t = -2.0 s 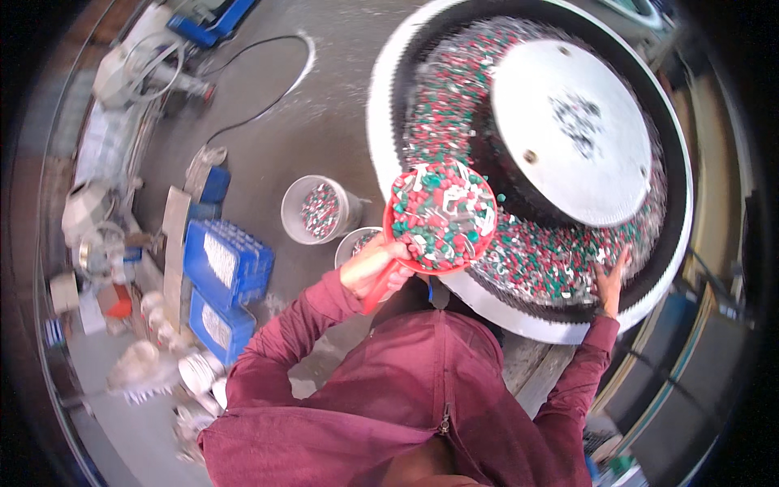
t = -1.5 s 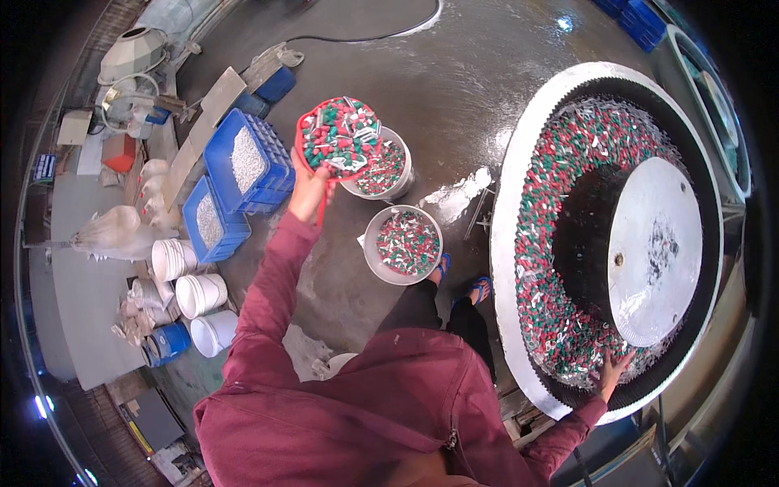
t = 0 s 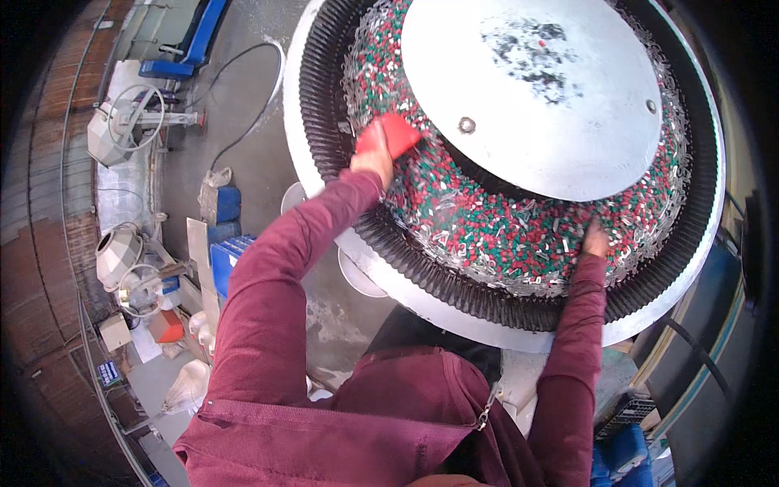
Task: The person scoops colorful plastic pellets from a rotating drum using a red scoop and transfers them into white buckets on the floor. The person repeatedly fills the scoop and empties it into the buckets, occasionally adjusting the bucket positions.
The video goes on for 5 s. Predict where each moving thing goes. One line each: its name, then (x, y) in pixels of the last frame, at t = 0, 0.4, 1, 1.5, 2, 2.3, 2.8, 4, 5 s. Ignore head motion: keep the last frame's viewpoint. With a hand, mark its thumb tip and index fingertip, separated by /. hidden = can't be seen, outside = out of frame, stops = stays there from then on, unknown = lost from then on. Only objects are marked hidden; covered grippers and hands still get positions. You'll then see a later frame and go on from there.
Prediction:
red plastic scoop: (389, 136) (488, 232) (429, 259) (226, 258) (238, 234) (224, 232) (340, 103) (490, 250) (220, 246)
left hand: (384, 163)/(371, 122) (469, 241)/(454, 214) (401, 297)/(406, 288) (238, 288)/(238, 286) (256, 251)/(239, 231) (246, 248)/(220, 235) (319, 136)/(298, 86) (455, 272)/(460, 262) (235, 267)/(206, 264)
right hand: (591, 217)/(595, 229) (534, 227)/(531, 233) (596, 263)/(610, 235) (578, 224)/(584, 200) (608, 288)/(615, 266) (624, 289)/(632, 271) (622, 227)/(631, 214) (602, 261)/(618, 229) (615, 251)/(622, 236)

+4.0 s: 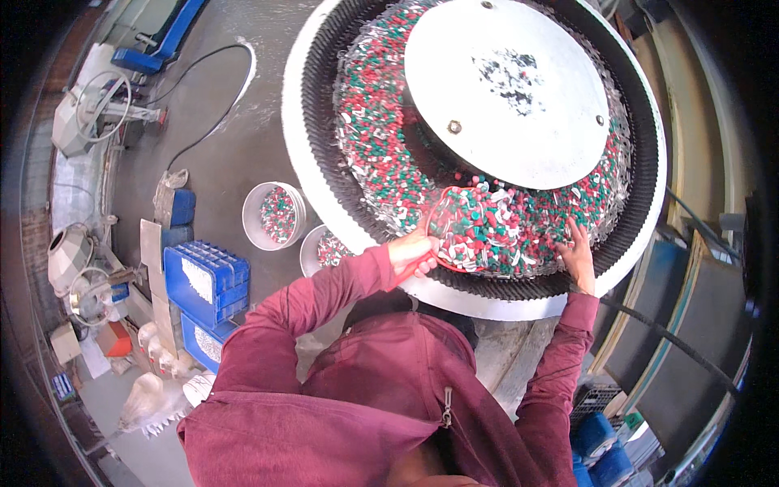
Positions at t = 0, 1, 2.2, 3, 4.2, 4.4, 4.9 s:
red plastic scoop: (469, 231) (193, 235) (365, 103) (483, 237) (274, 289) (281, 285) (265, 295)
left hand: (439, 251)/(441, 243) (207, 259)/(175, 254) (358, 113)/(364, 81) (460, 245)/(453, 219) (285, 317)/(256, 297) (295, 311)/(276, 290) (284, 309)/(259, 309)
right hand: (560, 244)/(571, 217) (570, 236)/(575, 225) (575, 218)/(586, 215) (532, 231)/(527, 227) (584, 272)/(593, 254) (598, 300)/(608, 282) (600, 249)/(608, 231)

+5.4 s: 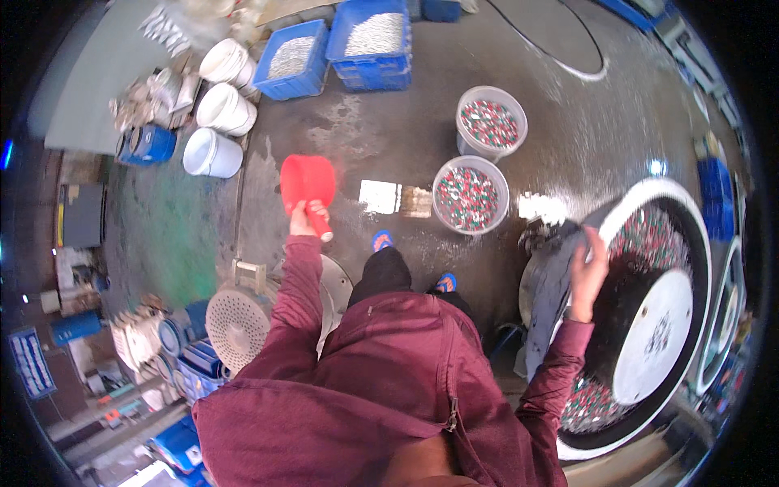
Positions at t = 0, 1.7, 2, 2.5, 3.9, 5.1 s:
red plastic scoop: (308, 185) (175, 224) (175, 221) (232, 134) (374, 130) (636, 217)
bluish-white plastic bucket: (212, 153) (203, 152) (217, 155) (335, 177) (409, 150) (409, 150)
left hand: (304, 198)/(309, 203) (175, 229)/(176, 229) (174, 227)/(174, 228) (224, 145)/(223, 151) (354, 145)/(352, 151) (629, 212)/(648, 218)
right hand: (580, 249)/(587, 232) (215, 156)/(222, 157) (235, 164)/(242, 161) (327, 221)/(339, 220) (398, 207)/(406, 206) (561, 405)/(559, 414)

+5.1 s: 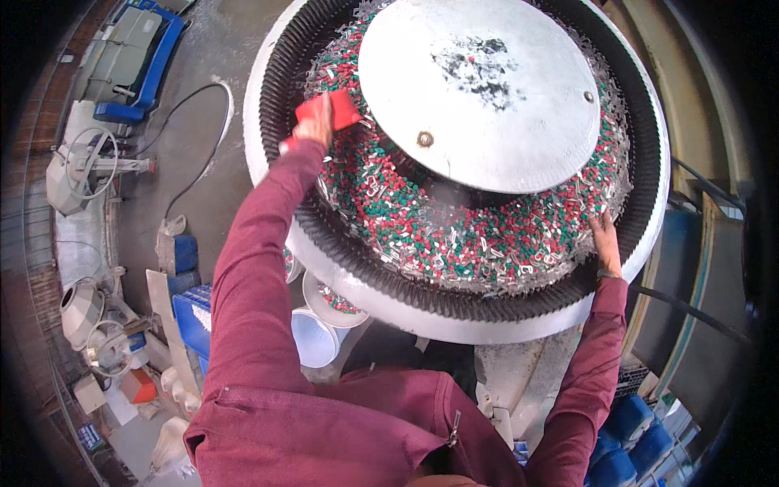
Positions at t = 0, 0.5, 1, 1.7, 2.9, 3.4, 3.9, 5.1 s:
red plastic scoop: (329, 113) (437, 238) (516, 251) (340, 374) (245, 403) (300, 193) (399, 249) (405, 348)
left hand: (324, 125)/(325, 94) (440, 259)/(404, 235) (489, 288)/(489, 275) (353, 408)/(356, 403) (269, 403)/(245, 410) (282, 228)/(252, 189) (402, 275)/(376, 240) (402, 388)/(399, 369)
right hand: (591, 216)/(604, 207) (497, 226)/(501, 221) (583, 229)/(582, 203) (548, 209)/(551, 198) (624, 265)/(631, 248) (581, 198)/(586, 179) (530, 221)/(533, 225) (595, 205)/(597, 175)

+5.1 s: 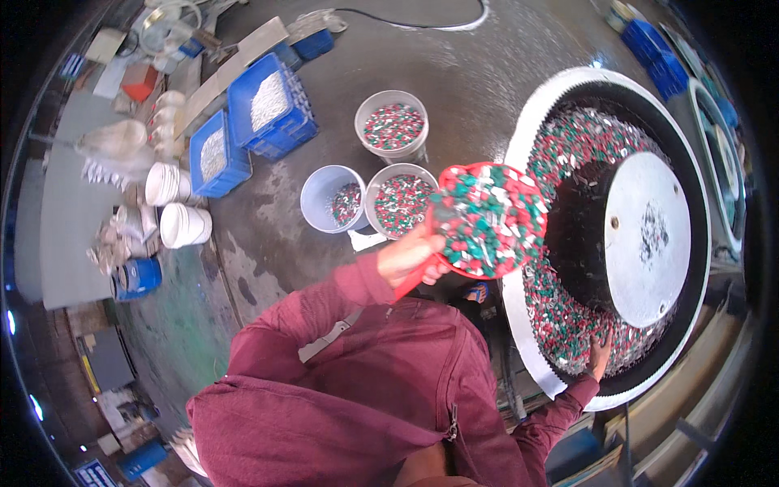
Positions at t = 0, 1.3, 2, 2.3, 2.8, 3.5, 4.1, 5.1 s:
red plastic scoop: (486, 222) (355, 129) (538, 166) (529, 242) (562, 305) (441, 168) (288, 165) (445, 81)
left hand: (448, 242)/(458, 232) (355, 159)/(326, 135) (526, 169)/(539, 148) (512, 256)/(531, 231) (543, 292)/(551, 280) (406, 192)/(415, 183) (288, 186)/(276, 158) (414, 105)/(405, 53)
right hand: (592, 337)/(610, 326) (606, 379)/(615, 375) (588, 332)/(581, 336) (562, 293)/(553, 297) (594, 338)/(597, 331) (598, 317)/(617, 315) (599, 330)/(614, 328) (595, 346)/(609, 344)

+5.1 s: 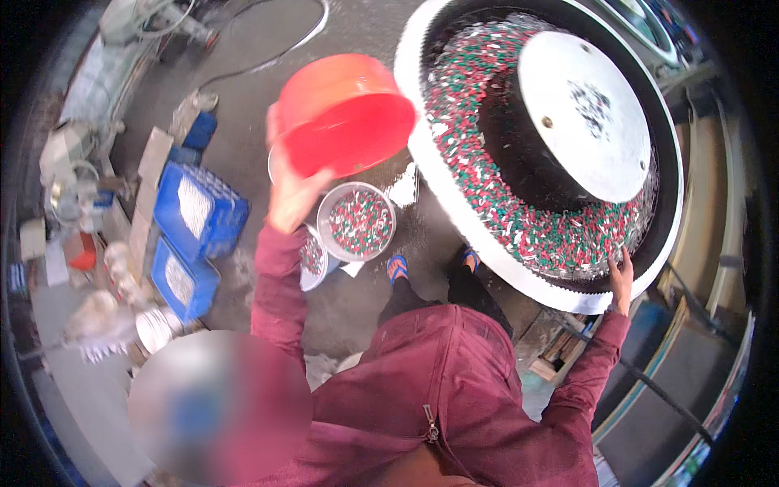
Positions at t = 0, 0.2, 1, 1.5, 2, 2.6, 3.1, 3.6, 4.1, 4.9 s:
red plastic scoop: (344, 116) (477, 79) (521, 231) (556, 237) (393, 233) (219, 284) (226, 277) (283, 161) (444, 71) (536, 242)
left hand: (327, 163)/(284, 111) (438, 82)/(445, 41) (518, 238)/(496, 213) (532, 254)/(535, 242) (374, 280)/(384, 271) (230, 307)/(202, 296) (247, 302)/(228, 282) (285, 202)/(242, 171) (430, 79)/(445, 55) (528, 248)/(520, 230)
right hand: (610, 257)/(620, 246) (603, 236)/(608, 233) (555, 228)/(547, 235) (608, 255)/(618, 238) (590, 235)/(597, 217) (590, 240)/(597, 224) (618, 255)/(626, 239) (613, 259)/(621, 246) (607, 226)/(611, 229) (578, 231)/(571, 232)

